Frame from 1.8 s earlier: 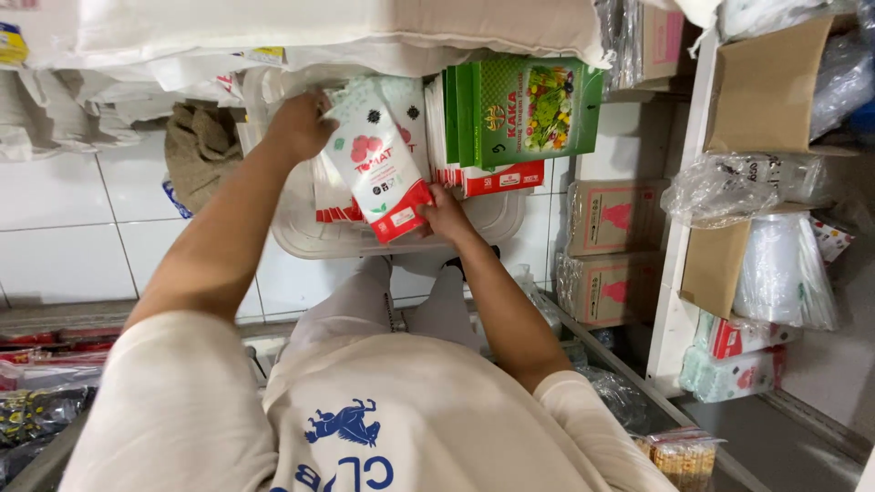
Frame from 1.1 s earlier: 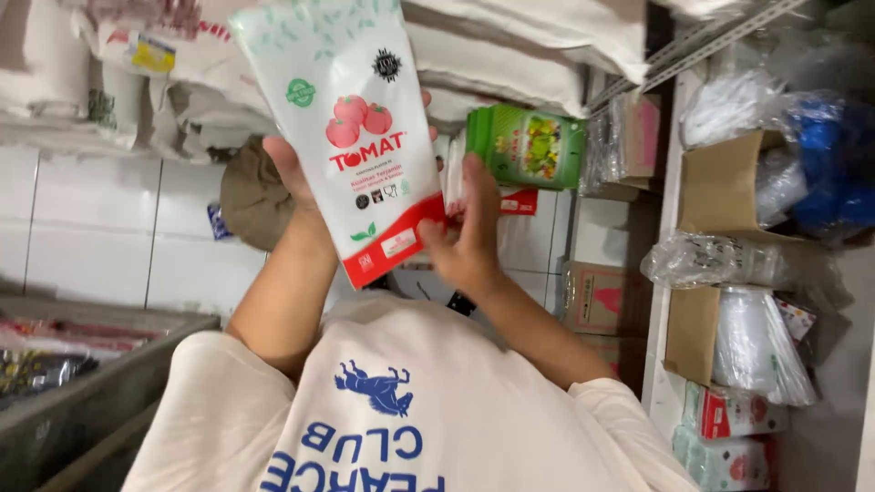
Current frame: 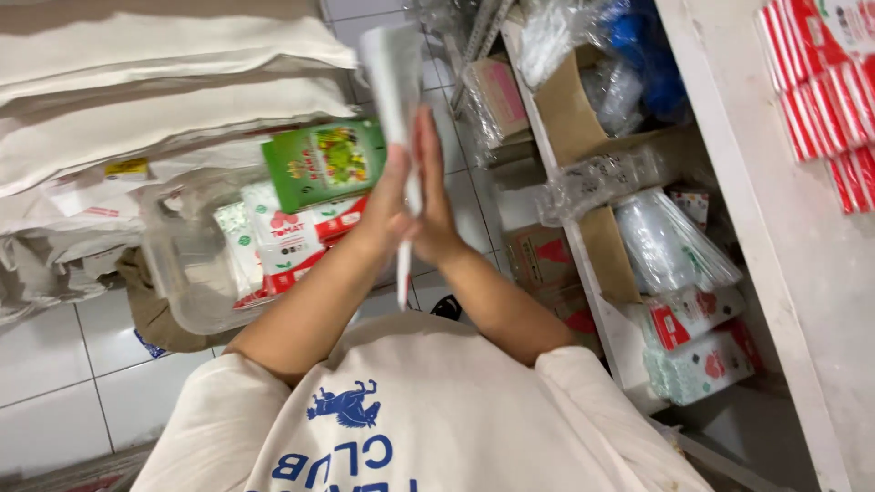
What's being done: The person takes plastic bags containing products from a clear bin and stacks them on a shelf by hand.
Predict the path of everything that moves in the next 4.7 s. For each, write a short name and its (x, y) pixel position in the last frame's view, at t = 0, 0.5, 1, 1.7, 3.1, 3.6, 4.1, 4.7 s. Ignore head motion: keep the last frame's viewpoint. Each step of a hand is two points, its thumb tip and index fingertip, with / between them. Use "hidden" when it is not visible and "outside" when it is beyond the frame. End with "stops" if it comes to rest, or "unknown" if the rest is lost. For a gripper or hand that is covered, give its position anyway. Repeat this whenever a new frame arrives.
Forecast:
white and red TOMAT plastic bag pack: (398, 144) (635, 138) (650, 176) (686, 122) hidden outside stops
left hand: (393, 155)/(418, 130) (640, 309)/(663, 237) (717, 245)/(746, 158) (696, 104)/(710, 55) unknown
right hand: (396, 223)/(423, 129) (713, 186)/(616, 114) (695, 196)/(656, 138) (661, 154)/(705, 105) (775, 64)/(798, 59) (772, 152)/(780, 134) (737, 225)/(738, 203) (595, 234)/(587, 214)

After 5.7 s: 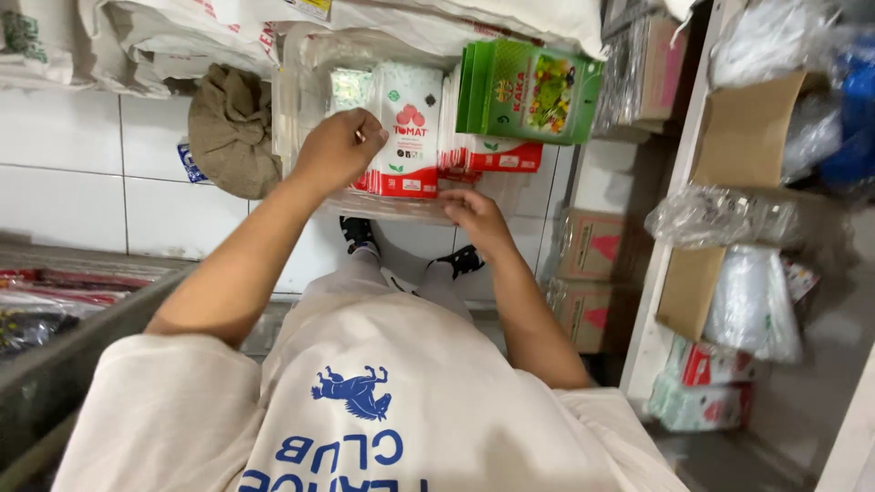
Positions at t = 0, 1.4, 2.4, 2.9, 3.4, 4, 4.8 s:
white and red TOMAT plastic bag pack: (407, 130) (332, 122) (459, 139) (620, 160) (866, 271) (874, 313) outside
left hand: (383, 137)/(375, 135) (212, 20)/(245, 0) (402, 112)/(500, 88) (633, 170)/(674, 124) (783, 452)/(855, 420) outside outside
right hand: (449, 211)/(443, 199) (412, 212)/(400, 181) (481, 154)/(588, 67) (636, 263)/(730, 181) outside outside outside

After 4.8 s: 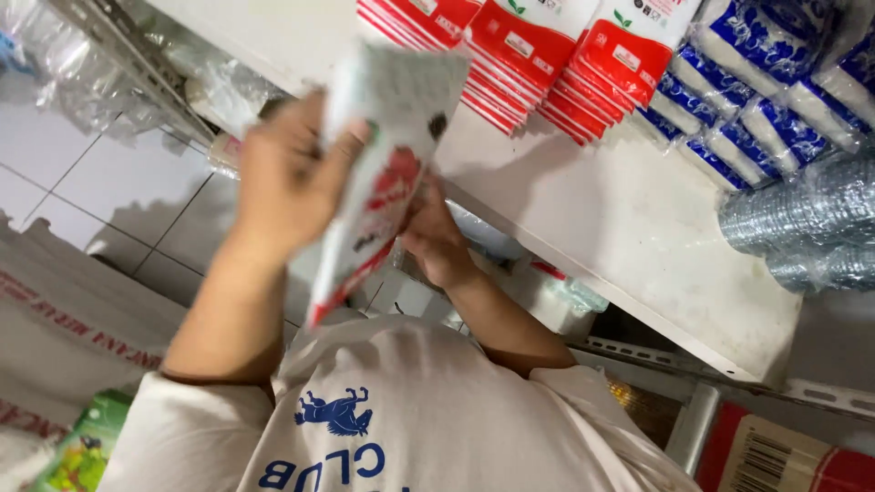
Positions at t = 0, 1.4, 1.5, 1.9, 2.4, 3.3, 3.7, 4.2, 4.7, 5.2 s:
white and red TOMAT plastic bag pack: (383, 171) outside stops
white and red TOMAT plastic bag pack: outside outside outside outside outside outside outside (159, 482) (165, 491) outside
right hand: (406, 239)/(406, 167) (413, 99)/(418, 76) (423, 116)/(425, 95) (517, 183)/(511, 168) (481, 281)/(472, 267) (257, 481)/(251, 477) (248, 480)/(244, 464) (232, 482)/(239, 460) (235, 477)/(238, 450) outside

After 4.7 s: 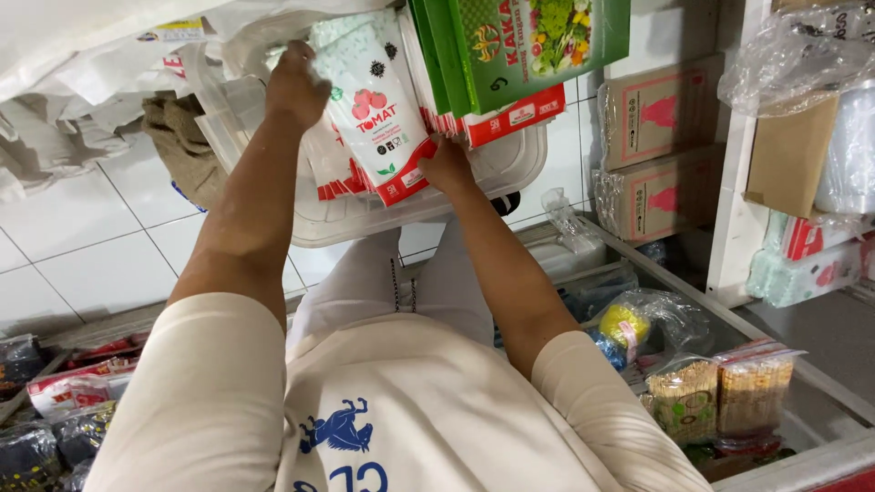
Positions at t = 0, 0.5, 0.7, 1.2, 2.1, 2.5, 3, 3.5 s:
white and red TOMAT plastic bag pack: (375, 112) (324, 172) (327, 211) (659, 274) outside outside outside outside
left hand: (328, 83)/(309, 50) (225, 126)/(209, 98) (104, 254)/(185, 112) (522, 264)/(660, 87) (853, 140)/outside outside outside outside
right hand: (423, 160)/(432, 139) (418, 214)/(397, 205) (443, 261)/(417, 245) (661, 282)/(759, 225) outside outside outside outside

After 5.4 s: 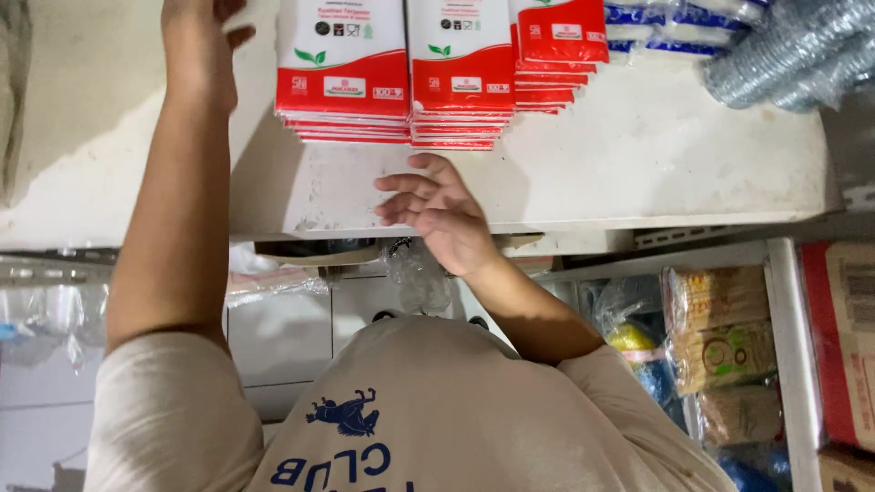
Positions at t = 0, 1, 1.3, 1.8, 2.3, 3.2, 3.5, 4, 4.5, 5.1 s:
right hand: (424, 216)/(414, 162) (560, 325)/(540, 320) (554, 388)/(533, 387) outside outside outside outside outside outside outside

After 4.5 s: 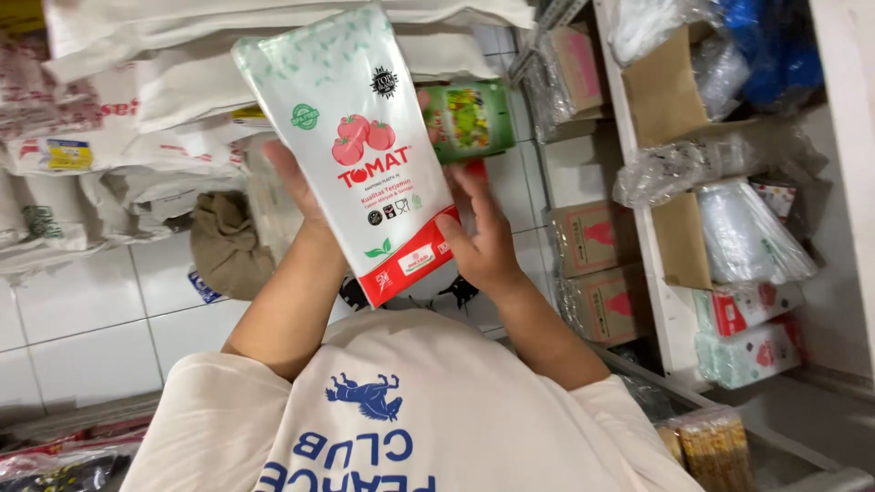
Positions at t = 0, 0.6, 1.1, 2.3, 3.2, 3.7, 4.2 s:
white and red TOMAT plastic bag pack: (355, 153) (560, 186) (681, 183) outside outside outside outside
left hand: (262, 151)/(371, 81) (484, 158)/(525, 120) (609, 146)/(652, 121) outside outside unknown
right hand: (439, 222)/(449, 178) (543, 173)/(589, 97) (656, 252)/(705, 190) outside (820, 134)/(793, 128) outside outside

